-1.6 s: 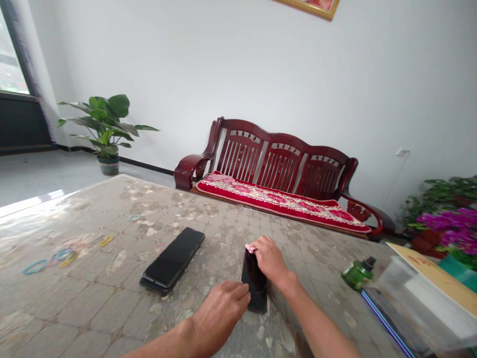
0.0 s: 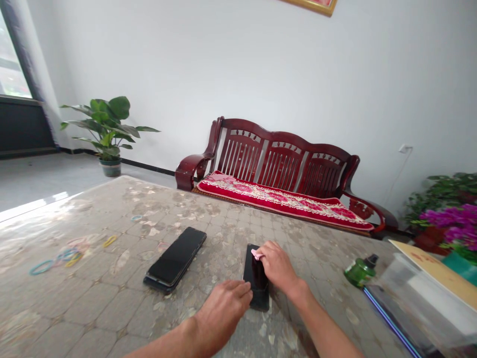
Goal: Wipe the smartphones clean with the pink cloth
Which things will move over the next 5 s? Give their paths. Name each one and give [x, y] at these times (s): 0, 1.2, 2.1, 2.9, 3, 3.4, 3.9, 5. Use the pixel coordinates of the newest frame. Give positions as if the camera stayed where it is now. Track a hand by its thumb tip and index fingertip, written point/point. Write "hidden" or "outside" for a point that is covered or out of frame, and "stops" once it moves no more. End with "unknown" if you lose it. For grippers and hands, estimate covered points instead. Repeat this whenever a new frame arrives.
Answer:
pink cloth: [256, 254] [258, 270] [255, 255] [247, 261] [246, 266] [248, 244] [263, 243] [256, 256]
right hand: [261, 252]/[257, 261] [265, 269]/[259, 277] [256, 254]/[256, 263] [249, 259]/[247, 266] [247, 263]/[245, 270] [249, 244]/[247, 251] [264, 243]/[263, 248] [257, 257]/[255, 265]

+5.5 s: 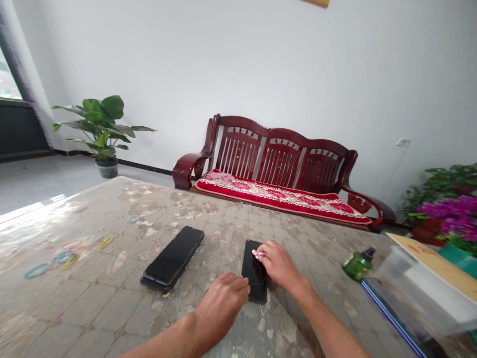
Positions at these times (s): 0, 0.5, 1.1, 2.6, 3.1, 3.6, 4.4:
pink cloth: [259, 255] [260, 261] [259, 266] [274, 253] [278, 249] [276, 250] [271, 253]
rose-gold smartphone: [254, 271] [254, 271] [254, 271] [255, 263] [251, 249] [236, 260] [246, 264]
left hand: [244, 296]/[247, 300] [245, 291]/[247, 296] [249, 291]/[247, 298] [264, 292]/[255, 262] [246, 270]/[248, 248] [229, 271]/[232, 258] [230, 293]/[240, 272]
right hand: [258, 254]/[258, 263] [261, 262]/[260, 271] [260, 267]/[258, 272] [272, 254]/[273, 252] [276, 248]/[276, 247] unknown

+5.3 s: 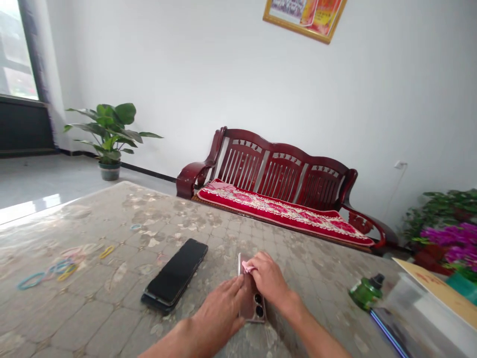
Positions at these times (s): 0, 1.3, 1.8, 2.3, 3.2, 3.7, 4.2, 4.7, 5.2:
pink cloth: [247, 266] [241, 251] [246, 257] [244, 261] [254, 276] [255, 264] [253, 268] [246, 256] [256, 252]
left hand: [241, 318]/[255, 286] [244, 318]/[250, 292] [243, 319]/[251, 296] [244, 317]/[252, 295] [244, 317]/[256, 289] [244, 321]/[250, 295] stops
right hand: [251, 262]/[249, 272] [243, 251]/[238, 257] [249, 255]/[244, 262] [251, 263]/[243, 267] [256, 272]/[253, 281] [254, 262]/[254, 269] [255, 267]/[253, 274] [250, 257]/[246, 263] [259, 252]/[254, 256]

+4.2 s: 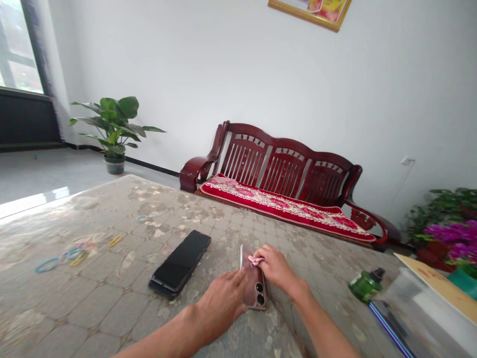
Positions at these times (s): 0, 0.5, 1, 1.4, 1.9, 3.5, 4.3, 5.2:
pink cloth: [255, 260] [248, 248] [257, 244] [246, 248] [247, 251] [281, 253] [267, 262] [257, 264]
left hand: [246, 306]/[254, 283] [246, 306]/[252, 284] [247, 310]/[250, 284] [247, 308]/[252, 286] [245, 306]/[252, 284] [232, 275]/[246, 257] [243, 318]/[254, 288] [243, 304]/[256, 292]
right hand: [257, 259]/[254, 265] [251, 249]/[248, 255] [261, 244]/[256, 248] [249, 248]/[244, 253] [252, 253]/[246, 257] [281, 255]/[278, 251] [268, 261]/[262, 262] [261, 262]/[254, 267]

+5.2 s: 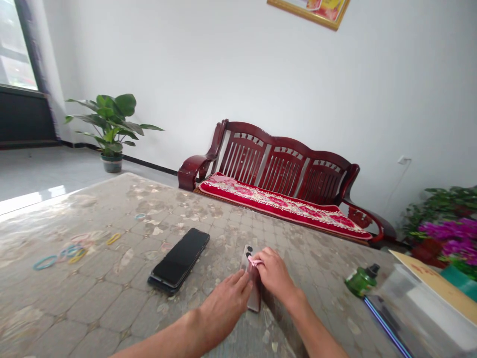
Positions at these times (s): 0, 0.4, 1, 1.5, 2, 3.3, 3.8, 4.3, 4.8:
pink cloth: [255, 262] [247, 264] [241, 258] [251, 253] [255, 258] [247, 249] [242, 253] [252, 245] [254, 246]
right hand: [259, 259]/[252, 264] [253, 263]/[246, 270] [246, 253]/[240, 260] [258, 252]/[251, 258] [260, 256]/[252, 260] [251, 248]/[246, 255] [247, 250]/[241, 257] [253, 244]/[251, 251] [253, 245]/[253, 250]

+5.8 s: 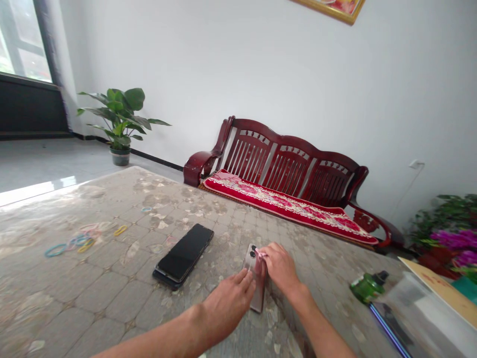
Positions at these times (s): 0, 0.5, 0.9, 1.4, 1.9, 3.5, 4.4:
pink cloth: [260, 253] [261, 258] [261, 265] [253, 271] [252, 247] [262, 246] [255, 268]
right hand: [265, 253]/[258, 257] [266, 259]/[258, 262] [266, 266]/[258, 268] [261, 272]/[252, 278] [255, 246]/[250, 253] [262, 244]/[259, 249] [260, 265]/[254, 271]

